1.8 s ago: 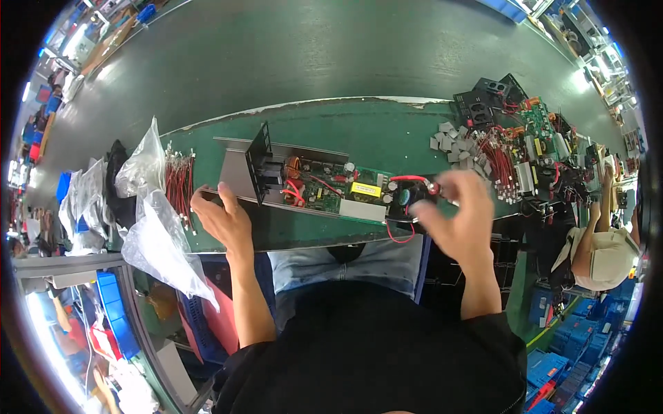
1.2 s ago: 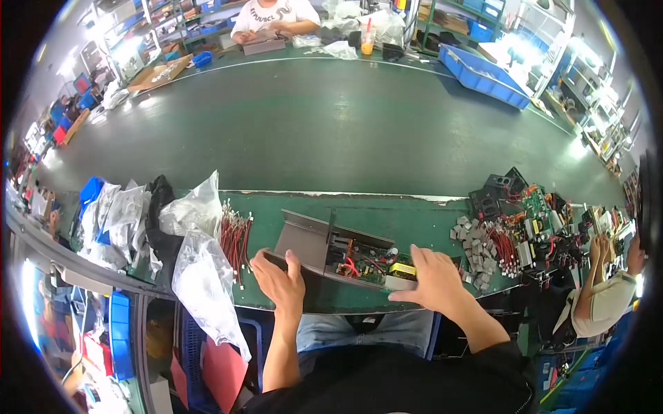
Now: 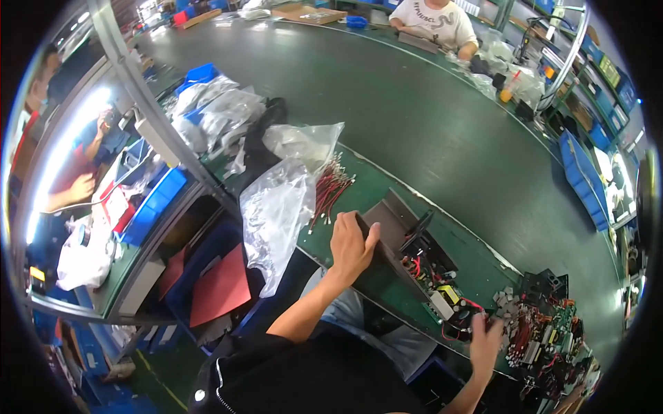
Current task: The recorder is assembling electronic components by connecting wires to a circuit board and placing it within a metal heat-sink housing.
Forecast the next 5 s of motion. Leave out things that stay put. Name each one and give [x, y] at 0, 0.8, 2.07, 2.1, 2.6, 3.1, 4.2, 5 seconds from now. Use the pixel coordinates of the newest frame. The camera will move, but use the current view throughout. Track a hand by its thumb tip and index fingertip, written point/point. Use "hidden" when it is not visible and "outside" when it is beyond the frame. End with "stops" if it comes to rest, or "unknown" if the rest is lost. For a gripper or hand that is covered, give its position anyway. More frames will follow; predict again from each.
gray ribbed metal heat-sink housing: [409, 259] [416, 272] [416, 272] [416, 272] [416, 272] [396, 279] [407, 291] [406, 274]
circuit board with wired black end panels: [435, 282] [418, 268] [418, 268] [418, 268] [418, 268] [394, 274] [410, 282] [405, 270]
small gray thermal pad: hidden hidden [451, 334] [449, 332] [403, 279] [406, 242] hidden hidden
left hand: [374, 225]/[356, 214] [360, 245]/[344, 239] [447, 332]/[444, 335] [444, 331]/[441, 333] [384, 292]/[398, 280] [356, 278]/[355, 277] [351, 282]/[352, 277] [437, 353]/[459, 339]
right hand: [481, 315]/[493, 311] [467, 332]/[475, 327] [449, 344]/[457, 338] [446, 341]/[453, 336] [407, 289]/[410, 277] [413, 251]/[413, 243] [472, 270]/[473, 262] [480, 339]/[486, 334]

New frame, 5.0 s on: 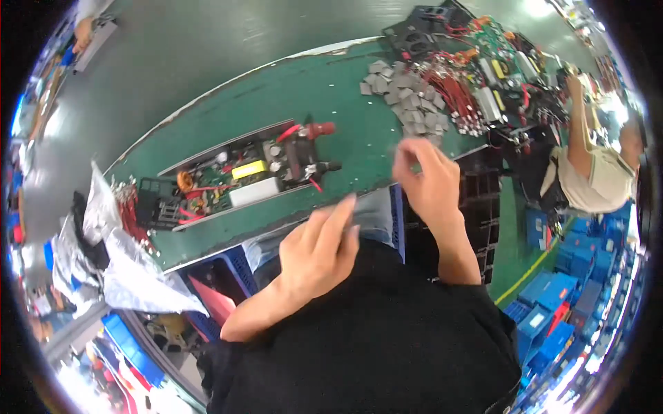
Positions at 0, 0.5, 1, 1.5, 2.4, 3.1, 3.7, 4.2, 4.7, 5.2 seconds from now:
small gray thermal pad: hidden [249, 214] [210, 164] [212, 165] [212, 166] hidden hidden hidden hidden hidden
small gray thermal pad: hidden hidden hidden hidden hidden hidden [379, 103] [216, 161] [220, 164] hidden
left hand: [351, 230]/[353, 200] [249, 224]/[229, 211] [208, 227]/[194, 224] [210, 229]/[194, 225] [211, 231]/[194, 225] [204, 237]/[196, 237] [268, 221]/[267, 217] [218, 227]/[207, 225] [227, 230]/[209, 228] [217, 228]/[207, 228]
right hand: [398, 157]/[398, 147] [258, 209]/[246, 197] [223, 161]/[211, 164] [226, 167]/[211, 163] [224, 164]/[211, 163] [416, 120]/[428, 109] [387, 111]/[386, 97] [229, 161]/[219, 160] [229, 165]/[220, 158] [430, 113]/[441, 104]

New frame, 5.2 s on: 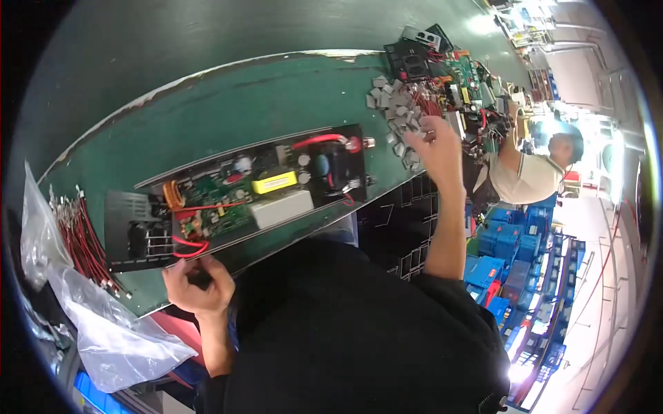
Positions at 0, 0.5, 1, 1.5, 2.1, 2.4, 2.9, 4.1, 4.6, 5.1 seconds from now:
gray ribbed metal heat-sink housing: [249, 202] [259, 199] [259, 199] [238, 202] [222, 206] [218, 206] [216, 205] [243, 169] outside outside
circuit board with wired black end panels: [247, 193] [253, 191] [253, 191] [232, 198] [215, 199] [210, 199] [208, 200] [243, 160] outside outside
small gray thermal pad: hidden [403, 137] [399, 123] [233, 171] [238, 164] [241, 163] [238, 166] hidden hidden hidden
left hand: [204, 254]/[191, 256] [198, 258]/[182, 260] [244, 263]/[240, 265] [214, 256]/[204, 257] [223, 262]/[214, 260] [221, 262]/[212, 258] [222, 261]/[211, 257] [216, 191]/[192, 182] [211, 238]/[204, 233] [204, 237]/[201, 233]
right hand: [417, 130]/[426, 123] [405, 140]/[409, 135] [405, 125]/[406, 118] [258, 165]/[241, 159] [257, 170]/[241, 165] [258, 167]/[243, 157] [254, 169]/[241, 160] [337, 192]/[318, 188] outside [397, 28]/[386, 24]

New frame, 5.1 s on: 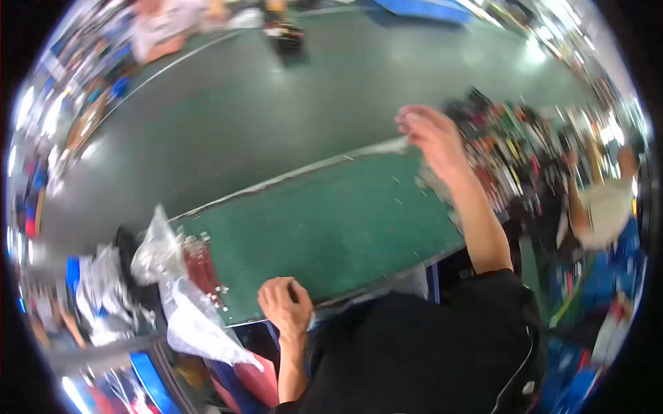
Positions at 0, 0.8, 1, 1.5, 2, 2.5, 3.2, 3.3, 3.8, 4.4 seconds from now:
gray ribbed metal heat-sink housing: hidden [452, 276] [470, 286] [468, 238] [329, 222] [312, 220] stops
left hand: [293, 285]/[291, 281] [370, 252]/[363, 248] [375, 275]/[373, 272] [476, 299]/[460, 251] [347, 243]/[304, 235] [316, 224]/[283, 221] [327, 219]/[289, 223] [328, 218]/[289, 221] [328, 216]/[288, 221] [319, 216]/[282, 222]
right hand: [412, 115]/[405, 114] [456, 277]/[459, 277] [474, 285]/[474, 288] [486, 283]/[484, 275] [385, 261]/[382, 233] [348, 294]/[338, 268] [346, 250]/[332, 230] [344, 252]/[330, 233] [338, 251]/[326, 233] [345, 244]/[333, 228]

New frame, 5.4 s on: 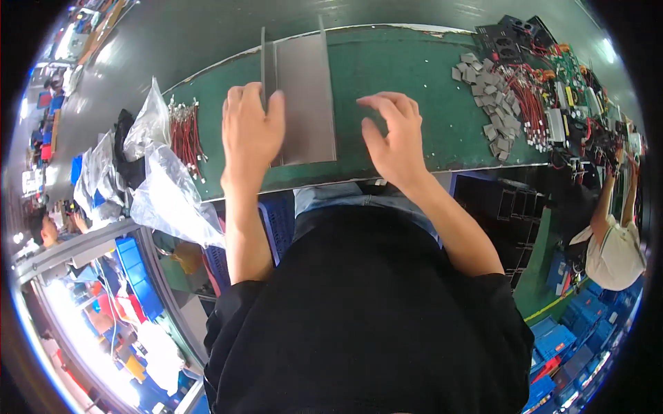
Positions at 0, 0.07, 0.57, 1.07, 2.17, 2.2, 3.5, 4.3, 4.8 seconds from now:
gray ribbed metal heat-sink housing: [299, 98] [300, 98] [315, 87] [303, 143] [303, 143] [303, 143] [303, 143] [318, 100] [323, 85]
small silver screw: hidden hidden hidden hidden hidden hidden hidden [414, 138] [333, 100]
left hand: [283, 101]/[264, 88] [295, 99]/[268, 89] [372, 130]/[358, 121] [319, 224]/[318, 218] [234, 255]/[245, 269] [234, 255]/[246, 269] [240, 249]/[258, 256] [348, 148]/[339, 143] [343, 142]/[338, 112]
right hand: [371, 123]/[367, 103] [367, 125]/[362, 104] [391, 125]/[394, 100] [174, 124]/[162, 118] [114, 169]/[112, 170] [116, 169]/[113, 171] [109, 196]/[105, 195] [422, 143]/[416, 133] [347, 98]/[342, 90]

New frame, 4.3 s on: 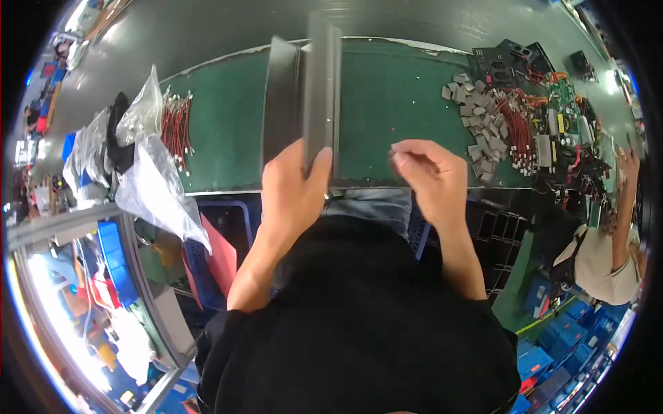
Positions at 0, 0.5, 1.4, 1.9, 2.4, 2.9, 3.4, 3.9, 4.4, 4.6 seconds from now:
gray ribbed metal heat-sink housing: [304, 109] [310, 94] [302, 90] [301, 92] [302, 90] [316, 88] [304, 87] [314, 87] [308, 84] [303, 84]
small silver screw: [393, 153] [317, 110] [325, 105] [330, 100] [327, 106] [329, 57] [313, 65] [327, 42] [321, 40] [313, 38]
left hand: [327, 158]/[319, 152] [322, 151]/[321, 122] [334, 148]/[337, 116] [333, 146]/[337, 125] [336, 150]/[338, 112] [291, 100]/[314, 104] [309, 80]/[323, 77] [290, 75]/[319, 70] [305, 59]/[320, 55] [303, 59]/[314, 51]
right hand: [400, 158]/[395, 148] [330, 108]/[326, 101] [344, 111]/[328, 101] [338, 97]/[338, 90] [339, 107]/[332, 101] [336, 55]/[337, 45] [322, 62]/[318, 57] [329, 49]/[326, 41] [327, 37]/[327, 31] [322, 35]/[322, 30]

